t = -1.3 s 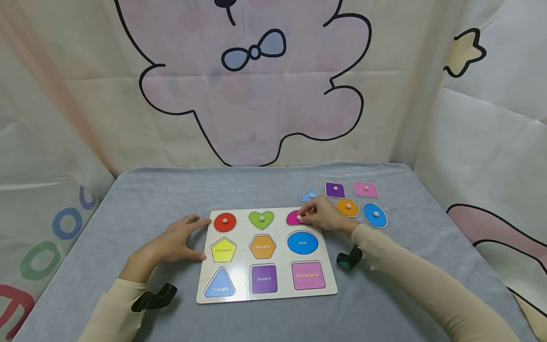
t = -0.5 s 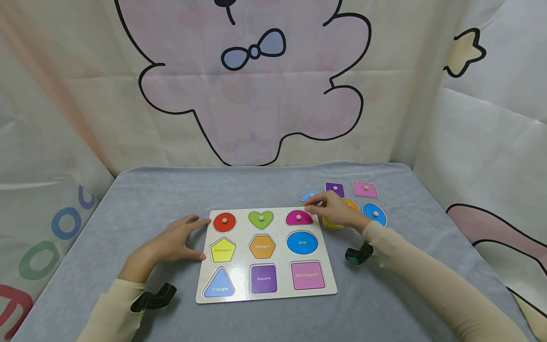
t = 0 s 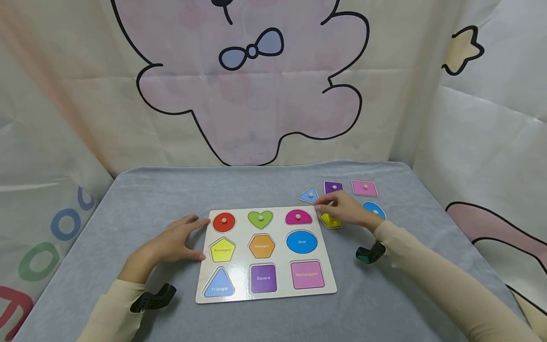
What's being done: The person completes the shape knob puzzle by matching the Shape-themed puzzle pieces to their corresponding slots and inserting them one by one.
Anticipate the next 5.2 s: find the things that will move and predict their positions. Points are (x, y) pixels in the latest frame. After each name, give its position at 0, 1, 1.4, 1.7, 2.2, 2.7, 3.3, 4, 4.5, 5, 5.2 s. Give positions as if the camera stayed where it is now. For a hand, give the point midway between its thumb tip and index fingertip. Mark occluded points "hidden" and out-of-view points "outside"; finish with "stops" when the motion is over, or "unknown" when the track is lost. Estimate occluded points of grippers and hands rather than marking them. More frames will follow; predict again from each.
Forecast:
yellow pentagon puzzle piece: (331, 219) (330, 218) (331, 218) (330, 216) (326, 215) (321, 215) (317, 218) (306, 221) (298, 225) (288, 227) (283, 229)
right hand: (320, 209) (335, 220) (335, 219) (335, 217) (330, 216) (325, 217) (322, 219) (310, 222) (301, 226) (291, 228) (286, 230)

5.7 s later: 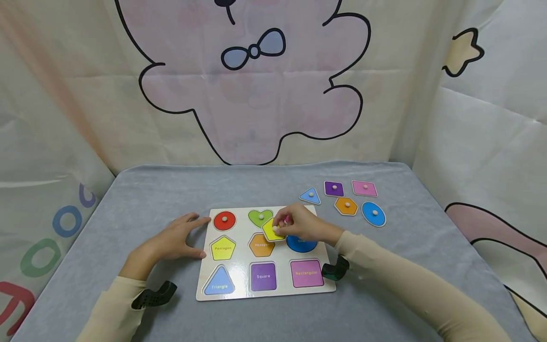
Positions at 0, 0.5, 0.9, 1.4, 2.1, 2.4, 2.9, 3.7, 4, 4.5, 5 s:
yellow pentagon puzzle piece: (274, 230) (264, 232) (256, 235) (249, 236) (233, 243) (227, 246) (223, 248) stops
right hand: (277, 232) (268, 234) (259, 237) (251, 238) (235, 245) (230, 247) (224, 249) (222, 251) (223, 244) (236, 233) (257, 222)

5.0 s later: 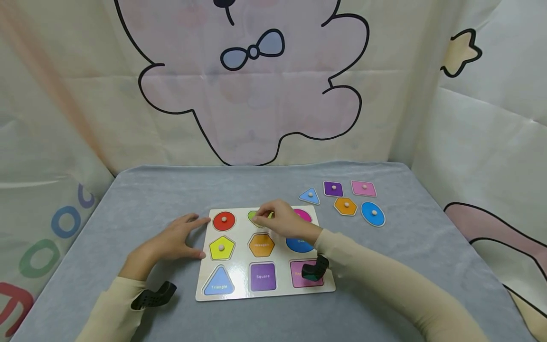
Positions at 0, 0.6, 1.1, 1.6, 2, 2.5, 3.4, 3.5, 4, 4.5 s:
orange hexagon puzzle piece: (345, 206) (345, 206) (345, 206) (345, 206) (345, 206) (345, 206) (346, 207) (345, 207) (338, 205) (331, 206)
right hand: (256, 222) (288, 215) (309, 208) (326, 203) (341, 200) (349, 203) (351, 207) (351, 207) (345, 206) (336, 207)

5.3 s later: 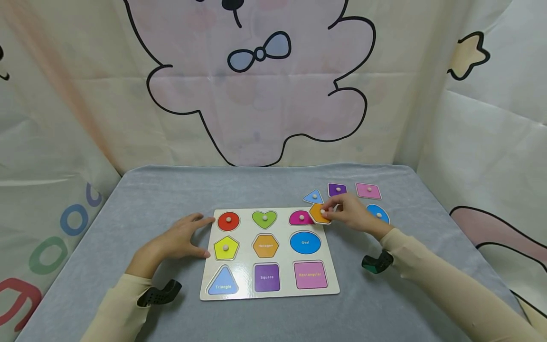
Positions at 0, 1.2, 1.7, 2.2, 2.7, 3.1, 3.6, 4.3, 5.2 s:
orange hexagon puzzle piece: (320, 214) (296, 225) (285, 235) (275, 240) (267, 242) stops
right hand: (326, 215) (301, 227) (289, 236) (278, 241) (270, 244) (268, 247) (268, 247) (266, 246) (284, 226)

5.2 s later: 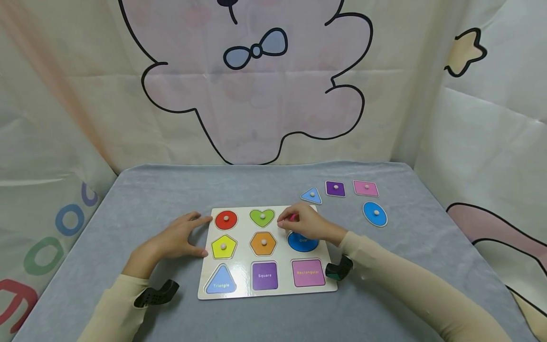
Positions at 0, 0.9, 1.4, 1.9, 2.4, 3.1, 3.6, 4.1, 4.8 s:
right hand: (282, 225) (312, 208) (326, 206) (340, 205) (354, 203) (372, 204) (380, 213) stops

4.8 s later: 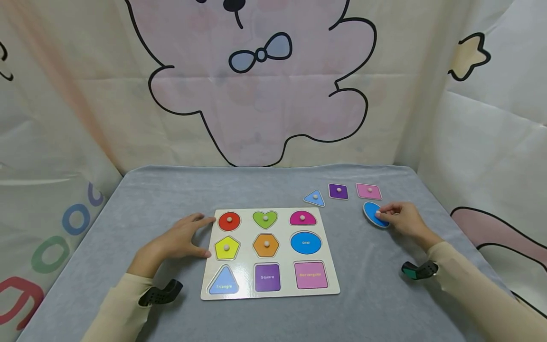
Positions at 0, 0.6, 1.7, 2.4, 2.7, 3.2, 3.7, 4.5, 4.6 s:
blue oval puzzle piece: (376, 215) (372, 212) (355, 212) (341, 216) (334, 219) (323, 225) (315, 231) (306, 238) (305, 239)
right hand: (382, 214) (377, 212) (360, 212) (346, 217) (340, 219) (328, 226) (320, 232) (311, 240) (310, 240)

